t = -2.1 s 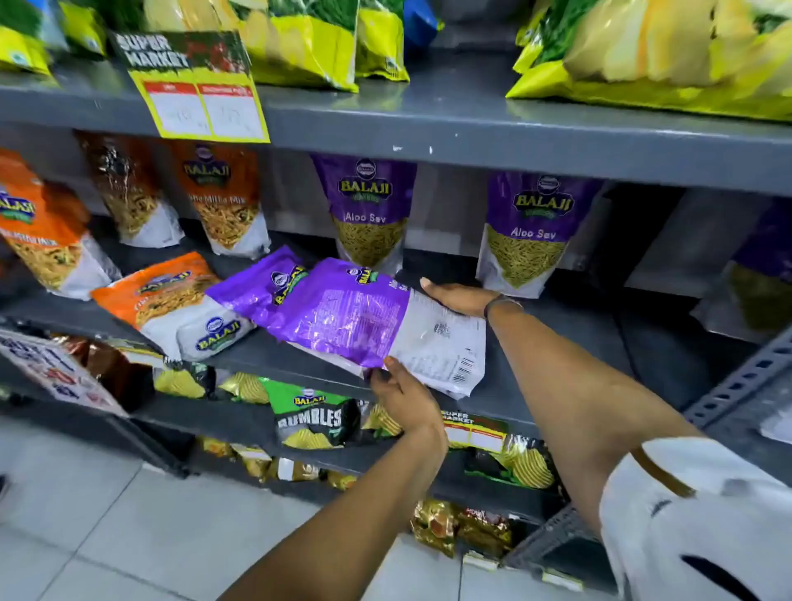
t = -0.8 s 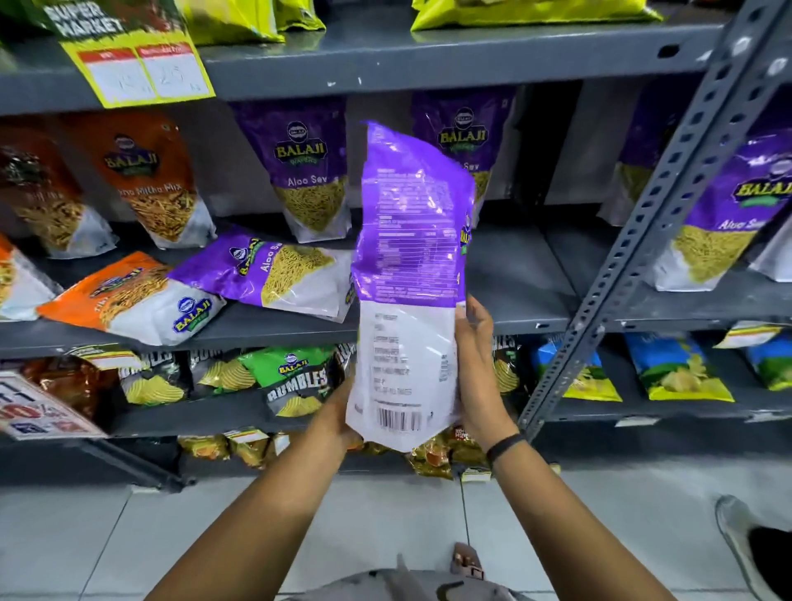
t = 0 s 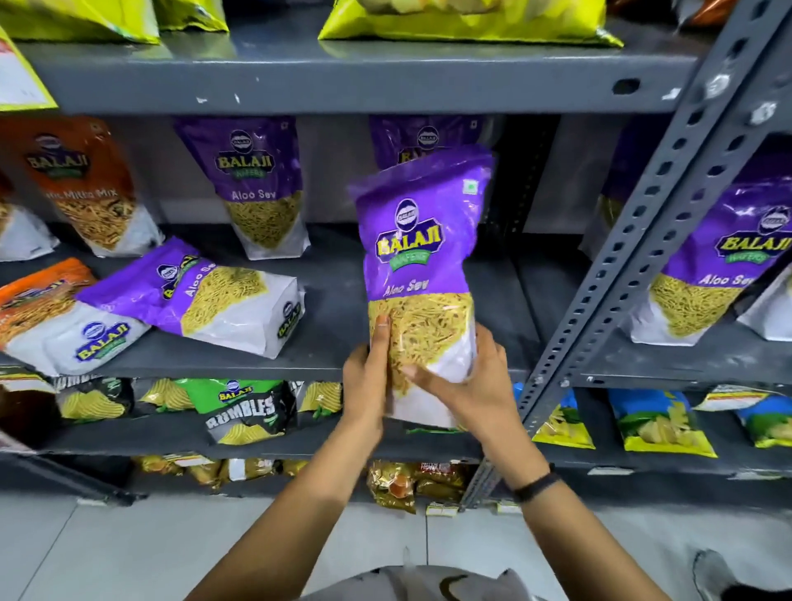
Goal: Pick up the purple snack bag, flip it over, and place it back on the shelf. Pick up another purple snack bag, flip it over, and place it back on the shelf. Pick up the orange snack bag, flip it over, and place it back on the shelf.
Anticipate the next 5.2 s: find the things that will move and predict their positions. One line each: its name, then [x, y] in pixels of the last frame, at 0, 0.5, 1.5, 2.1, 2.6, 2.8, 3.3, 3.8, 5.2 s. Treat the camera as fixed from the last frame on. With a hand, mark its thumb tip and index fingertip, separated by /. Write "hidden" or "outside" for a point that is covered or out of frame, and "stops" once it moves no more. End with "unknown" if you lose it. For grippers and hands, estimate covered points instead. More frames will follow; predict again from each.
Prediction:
purple Balaji Aloo Sev bag: [421, 285] [434, 249] [405, 298] stops
purple Balaji Aloo Sev bag: [204, 299] [204, 299] [204, 299] [214, 298] [195, 314] [190, 336] [226, 373] [244, 216] [238, 238]
left hand: [389, 315]/[406, 339] [401, 318]/[392, 283] [229, 309]/[210, 303] [222, 312]/[242, 326] [169, 337]/[191, 348] [145, 367]/[174, 375] [164, 422]/[178, 410] [196, 257]/[186, 236] [38, 331]/[51, 339]
right hand: [397, 372]/[441, 323] [442, 328]/[458, 292] [321, 304]/[335, 282] [220, 261]/[260, 274] [230, 305]/[247, 331] [209, 348]/[241, 368] [249, 425]/[270, 411] [270, 257]/[289, 236] [74, 290]/[113, 305]

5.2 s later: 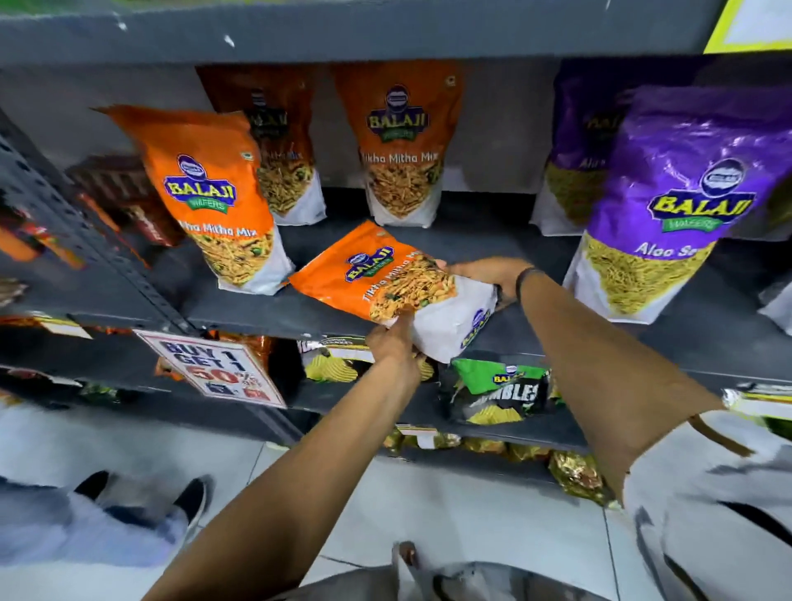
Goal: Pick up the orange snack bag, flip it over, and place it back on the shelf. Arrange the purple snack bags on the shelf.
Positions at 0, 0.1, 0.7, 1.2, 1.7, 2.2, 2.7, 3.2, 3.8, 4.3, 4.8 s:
orange Balaji Tikha Mitha Mix bag: [398, 289] [400, 287] [449, 389] [435, 306] [407, 205] [410, 198] [406, 206] [393, 202] stops
left hand: [413, 308]/[409, 315] [413, 313]/[407, 320] [400, 450]/[398, 427] [390, 381]/[383, 353] [370, 263]/[362, 241] [385, 291]/[372, 257] [369, 291]/[359, 265] [189, 251]/[204, 251] [181, 261]/[192, 260] [426, 293]/[439, 291] [578, 280]/[568, 267]
right hand: [430, 265]/[438, 281] [436, 269]/[445, 293] [481, 448]/[488, 424] [466, 376]/[487, 346] [428, 266]/[451, 249] [406, 279]/[441, 261] [414, 286]/[458, 268] [295, 286]/[311, 256] [283, 280]/[297, 251] [590, 294]/[580, 296] [700, 280]/[656, 274]

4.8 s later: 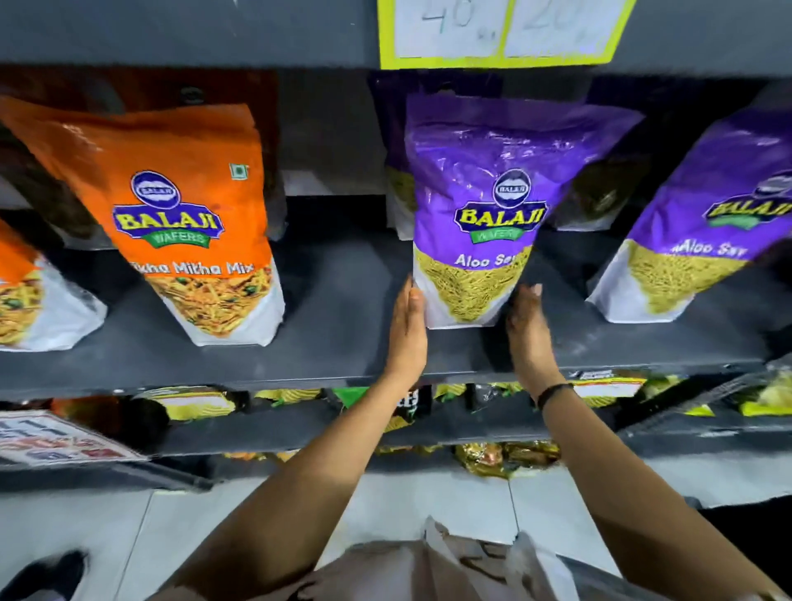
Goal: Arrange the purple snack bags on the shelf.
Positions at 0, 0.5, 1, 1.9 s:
purple Balaji Aloo Sev bag: [489, 217] [459, 226] [452, 228] [452, 228]
left hand: [416, 292]/[413, 276] [393, 299]/[395, 280] [533, 353]/[519, 306] [617, 273]/[599, 273]
right hand: [525, 281]/[492, 276] [496, 297]/[475, 285] [615, 308]/[594, 293] [751, 276]/[677, 283]

